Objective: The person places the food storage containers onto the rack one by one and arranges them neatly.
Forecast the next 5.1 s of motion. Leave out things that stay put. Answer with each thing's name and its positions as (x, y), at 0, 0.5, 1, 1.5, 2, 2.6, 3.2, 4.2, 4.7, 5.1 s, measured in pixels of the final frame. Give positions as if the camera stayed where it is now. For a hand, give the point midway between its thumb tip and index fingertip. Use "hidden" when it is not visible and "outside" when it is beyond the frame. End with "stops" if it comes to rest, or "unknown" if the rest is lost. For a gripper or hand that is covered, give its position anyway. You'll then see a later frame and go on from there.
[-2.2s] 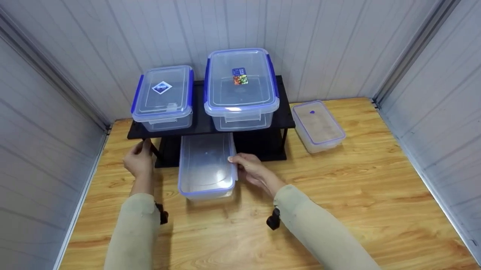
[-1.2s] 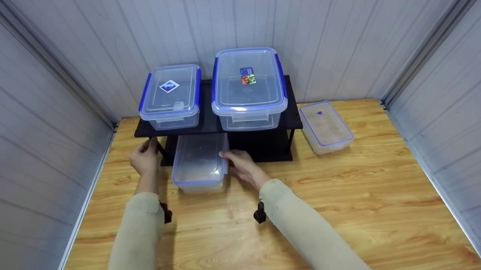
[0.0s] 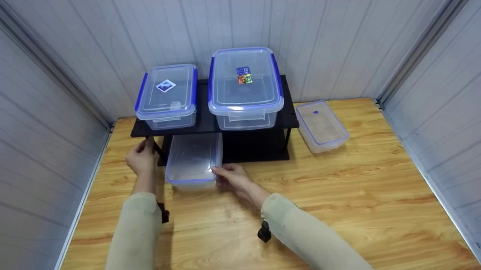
medium clear food container with blue-rimmed lid: (195, 157) (193, 155) (190, 143) (190, 140) stops
right hand: (213, 168) (210, 164) (208, 150) (209, 145) (209, 144) (216, 147) (257, 158) (343, 129) (351, 120) (345, 123)

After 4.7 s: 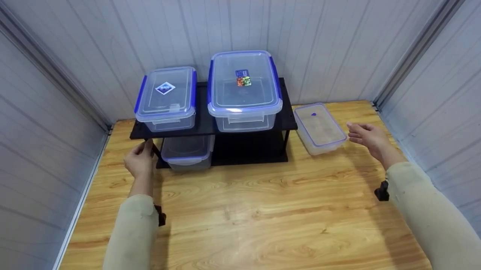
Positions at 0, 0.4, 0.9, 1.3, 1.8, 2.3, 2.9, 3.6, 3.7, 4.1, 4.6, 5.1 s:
small clear food container with blue vent on lid: (319, 128) (319, 128) (318, 129) (316, 130) (314, 131) (314, 133) (325, 137) (330, 155) (330, 158) (322, 171) (301, 179) (280, 177)
right hand: (348, 122) (342, 125) (335, 134) (333, 140) (329, 143) (329, 143) (342, 150) (351, 174) (352, 178) (347, 188) (327, 193) (304, 188)

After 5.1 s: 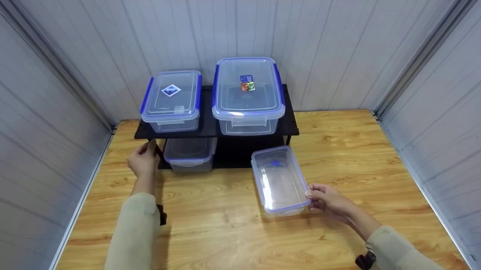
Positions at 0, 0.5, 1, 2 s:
small clear food container with blue vent on lid: (280, 181) (264, 164) (253, 150) hidden
right hand: (304, 193) (285, 178) (271, 162) unknown

